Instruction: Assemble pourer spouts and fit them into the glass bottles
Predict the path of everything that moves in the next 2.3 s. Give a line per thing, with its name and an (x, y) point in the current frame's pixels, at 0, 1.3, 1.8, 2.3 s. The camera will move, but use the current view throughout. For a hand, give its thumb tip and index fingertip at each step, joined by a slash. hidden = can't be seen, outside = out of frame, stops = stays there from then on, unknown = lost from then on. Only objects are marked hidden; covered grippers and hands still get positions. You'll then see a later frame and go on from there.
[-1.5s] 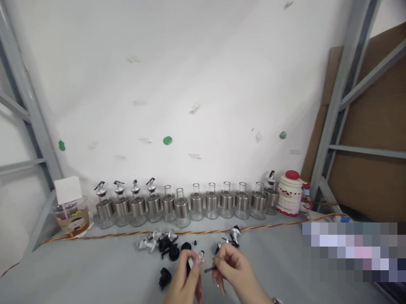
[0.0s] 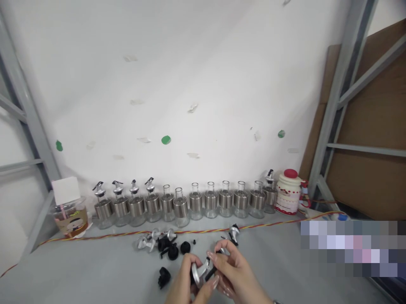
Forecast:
silver pourer spout with black stopper: (200, 272) (199, 280) stops
black spout lever: (211, 271) (208, 272) (206, 281) (207, 280)
left hand: (212, 274)/(202, 271) (210, 274)/(200, 284) unknown
right hand: (214, 252)/(216, 254) (211, 257)/(212, 260) (210, 265)/(214, 282) (209, 260)/(219, 279)

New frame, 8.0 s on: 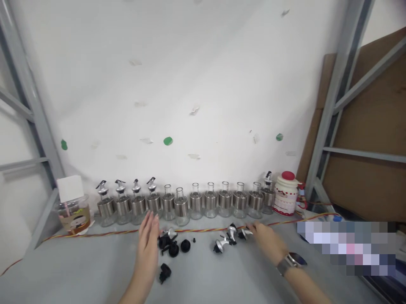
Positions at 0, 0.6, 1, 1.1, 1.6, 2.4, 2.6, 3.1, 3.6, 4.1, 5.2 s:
black ribbed stopper: (185, 246) (184, 247) (197, 284) (197, 280) (201, 263) (210, 245) (208, 249) (195, 269) (186, 258) (196, 266) (204, 264)
silver pourer spout: hidden hidden hidden hidden (150, 237) (196, 249) (199, 257) (197, 257) (195, 258) (193, 258) (202, 254)
left hand: (155, 221)/(158, 213) (145, 221)/(144, 219) (152, 231)/(144, 235) (158, 233)/(148, 235) (152, 242)/(155, 237) (199, 254)/(194, 256) (201, 262)/(200, 268) (205, 264)/(199, 271) (197, 253)/(192, 260) (200, 263)/(201, 257) (208, 274)/(200, 237)
right hand: (249, 222)/(254, 232) (186, 246)/(182, 248) (201, 279)/(195, 278) (202, 276)/(194, 275) (206, 261)/(199, 258) (214, 244)/(208, 239) (215, 249)/(207, 243) (210, 275)/(202, 257) (210, 271)/(208, 237) (200, 298)/(194, 266) (208, 278)/(202, 251)

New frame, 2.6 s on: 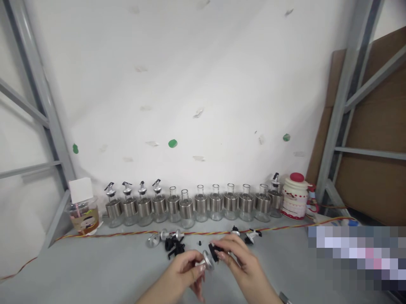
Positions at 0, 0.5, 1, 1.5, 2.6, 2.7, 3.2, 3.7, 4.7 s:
black ribbed stopper: (214, 252) (202, 272) (193, 261) (202, 269) (211, 267) (211, 266) (207, 265) (208, 265) (214, 275)
silver pourer spout: (205, 260) (203, 260) (201, 261) (199, 261) (208, 257) (208, 256) (206, 258) (208, 258) (211, 269)
left hand: (207, 266)/(207, 271) (211, 268)/(206, 275) (203, 256)/(199, 263) (206, 267)/(208, 260) (214, 278)/(206, 240) (215, 278)/(208, 242) (211, 273)/(213, 254) (211, 273)/(210, 244) (219, 278)/(223, 261)
right hand: (221, 252)/(213, 246) (217, 279)/(209, 261) (217, 275)/(214, 240) (207, 303)/(200, 269) (215, 282)/(209, 254) (215, 281)/(208, 254) (218, 282)/(209, 255) (217, 287)/(213, 260) (210, 288)/(216, 277)

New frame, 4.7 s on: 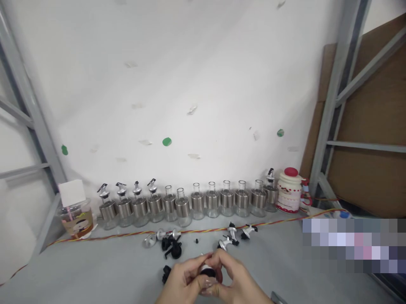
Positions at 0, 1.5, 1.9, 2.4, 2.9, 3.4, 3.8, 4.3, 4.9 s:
black ribbed stopper: (208, 274) (180, 249) (196, 271) (200, 278) (160, 237) (150, 235) (153, 238) (188, 261) (187, 266)
silver pourer spout: (206, 268) (181, 242) (202, 263) (205, 272) (164, 230) (149, 226) (154, 227) (192, 252) (193, 258)
tiny black spout cap: (197, 241) hidden (213, 253) (210, 264) hidden hidden hidden (194, 240) (201, 250)
black spout lever: hidden hidden hidden hidden hidden (167, 239) (194, 221) (220, 239) (214, 246)
left hand: (214, 276)/(219, 258) (191, 242)/(188, 228) (209, 272)/(209, 263) (207, 284)/(213, 268) (170, 228)/(168, 223) (149, 221)/(152, 219) (153, 221)/(157, 218) (192, 241)/(194, 249) (191, 239)/(197, 255)
right hand: (206, 286)/(212, 274) (206, 253)/(207, 257) (212, 243)/(210, 237) (206, 255)/(210, 242) (196, 242)/(192, 243) (166, 251)/(159, 260) (190, 222)/(189, 219) (217, 238)/(215, 242) (217, 245)/(212, 246)

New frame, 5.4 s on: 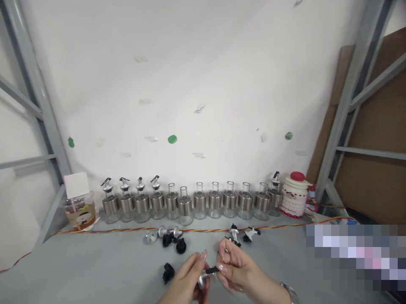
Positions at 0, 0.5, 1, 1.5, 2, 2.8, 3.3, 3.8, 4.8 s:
black ribbed stopper: (197, 285) (196, 293) (194, 291) (193, 293) (194, 294) hidden hidden hidden hidden
right hand: (220, 264)/(224, 260) (221, 264)/(222, 270) (217, 268)/(220, 267) (216, 267)/(213, 275) (217, 269)/(215, 278) (217, 270)/(216, 282) (218, 274)/(215, 280) (218, 276)/(212, 279) (220, 276)/(214, 277)

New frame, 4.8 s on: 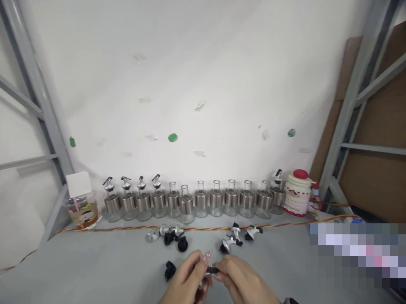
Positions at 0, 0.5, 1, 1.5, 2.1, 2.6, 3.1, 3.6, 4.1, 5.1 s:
black ribbed stopper: hidden hidden hidden hidden (191, 287) (242, 236) (241, 226) stops
silver pourer spout: (203, 281) (202, 279) (206, 282) (202, 288) (196, 279) (234, 230) (242, 233) stops
black spout lever: (213, 270) (212, 269) (215, 274) (213, 278) (207, 271) (232, 224) (243, 241) stops
black ribbed stopper: (169, 270) (169, 270) (169, 270) (169, 270) (169, 270) (169, 270) (168, 242) (154, 224) (190, 245) (207, 263)
silver pourer spout: (178, 231) (178, 231) (178, 231) (178, 231) (178, 231) (178, 231) (178, 231) (173, 231) (219, 238) (213, 254)
left hand: (209, 252)/(207, 274) (207, 252)/(207, 271) (210, 259)/(209, 280) (212, 257)/(209, 274) (207, 249)/(202, 272) (182, 233)/(176, 240) (173, 244)/(171, 240) (163, 222)/(159, 217) (195, 253)/(193, 233) (207, 271)/(198, 245)
right hand: (222, 275)/(216, 275) (221, 272)/(216, 274) (223, 274)/(219, 280) (222, 284)/(214, 283) (214, 280)/(208, 260) (234, 230)/(228, 221) (210, 254)/(196, 246) (178, 227)/(175, 227) (224, 234)/(220, 229) (213, 251)/(205, 247)

